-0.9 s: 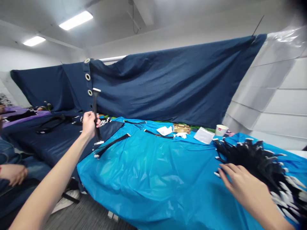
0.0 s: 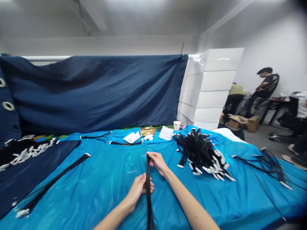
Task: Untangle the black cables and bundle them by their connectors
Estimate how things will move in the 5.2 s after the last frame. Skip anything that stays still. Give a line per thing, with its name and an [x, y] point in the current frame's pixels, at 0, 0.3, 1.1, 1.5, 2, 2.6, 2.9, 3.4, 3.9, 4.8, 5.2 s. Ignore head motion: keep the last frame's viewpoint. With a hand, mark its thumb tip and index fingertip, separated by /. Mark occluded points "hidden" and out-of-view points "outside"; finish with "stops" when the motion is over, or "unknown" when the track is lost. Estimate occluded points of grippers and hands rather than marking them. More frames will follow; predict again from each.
black multi-wire cable with white connectors and loose ends: [149, 192] [145, 189] [144, 197] [143, 195] [142, 188] [143, 190] [144, 192] [143, 192] [142, 191] [141, 182] [135, 167]
left hand: [147, 170]/[151, 177] [145, 157]/[147, 159] [144, 162]/[143, 163] [144, 161]/[144, 162] [142, 159]/[141, 156] [136, 153]/[139, 156] [141, 157]/[140, 156] [140, 157]/[140, 158] [138, 163]/[140, 157] [139, 157]/[137, 154] [127, 150]/[128, 146]
right hand: [148, 152]/[146, 156] [147, 156]/[146, 157] [144, 162]/[145, 161] [143, 163]/[143, 160] [141, 163]/[141, 169] [140, 164]/[139, 167] [142, 161]/[141, 167] [144, 160]/[143, 164] [146, 161]/[145, 164] [142, 170]/[144, 174] [147, 166]/[145, 172]

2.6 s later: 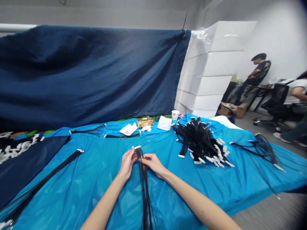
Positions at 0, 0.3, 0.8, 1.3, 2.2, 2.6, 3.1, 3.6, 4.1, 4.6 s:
black multi-wire cable with white connectors and loose ends: [145, 187] [146, 187] [145, 188] [144, 187] [143, 178] [135, 163] [133, 158] [129, 161] [127, 161] [126, 161]
left hand: [135, 148]/[139, 150] [140, 151]/[139, 150] [139, 151]/[140, 152] [138, 158]/[139, 151] [139, 151]/[136, 148] [125, 145]/[124, 140] [122, 145]/[121, 141] [118, 143]/[119, 145] stops
right hand: [140, 159]/[140, 162] [142, 156]/[141, 161] [144, 154]/[143, 158] [146, 155]/[145, 158] [143, 166]/[145, 169] [148, 162]/[147, 167] [153, 156]/[148, 161] [148, 159]/[144, 154] [148, 156]/[148, 156] [149, 155]/[146, 152]

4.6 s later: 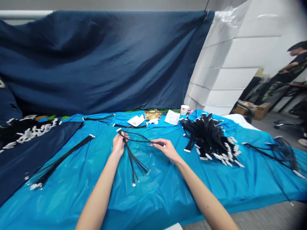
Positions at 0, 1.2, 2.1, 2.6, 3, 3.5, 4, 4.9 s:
right hand: [155, 145]/[152, 142] [143, 164]/[139, 164] [144, 163]/[141, 162] [144, 162]/[141, 161] [145, 160]/[142, 159] stops

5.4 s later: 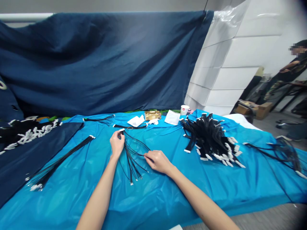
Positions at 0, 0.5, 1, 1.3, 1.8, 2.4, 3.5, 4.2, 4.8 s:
black multi-wire cable with white connectors and loose ends: [131, 152] [131, 151] [133, 153] [131, 149] [128, 145] [137, 141] [148, 151] [149, 150] [142, 153]
left hand: [123, 135]/[123, 132] [121, 134]/[121, 132] [124, 133]/[129, 134] [120, 130]/[128, 133] unknown
right hand: [146, 158]/[143, 158] [146, 158]/[142, 156] [147, 158]/[142, 155] [146, 158]/[141, 156] [149, 154]/[146, 149] [163, 139]/[163, 136] [168, 133]/[162, 132] [173, 134]/[168, 133] [162, 142]/[159, 145]

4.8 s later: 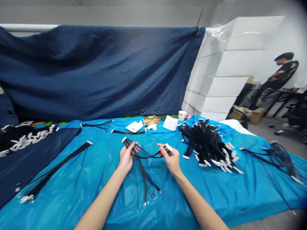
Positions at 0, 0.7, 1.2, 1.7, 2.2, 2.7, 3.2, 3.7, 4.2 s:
black multi-wire cable with white connectors and loose ends: [141, 160] [137, 163] [150, 173] [151, 172] [151, 174] [152, 171] stops
left hand: [135, 142]/[134, 142] [147, 149]/[148, 149] [157, 158]/[157, 155] [158, 158]/[159, 156] [159, 160]/[161, 164] [154, 156]/[152, 152] [163, 174]/[164, 174] [162, 168]/[162, 170] [155, 159]/[154, 158]
right hand: [161, 148]/[158, 151] [163, 142]/[155, 140] [156, 147]/[149, 149] [155, 148]/[148, 151] [152, 151]/[147, 151] [154, 147]/[151, 148] stops

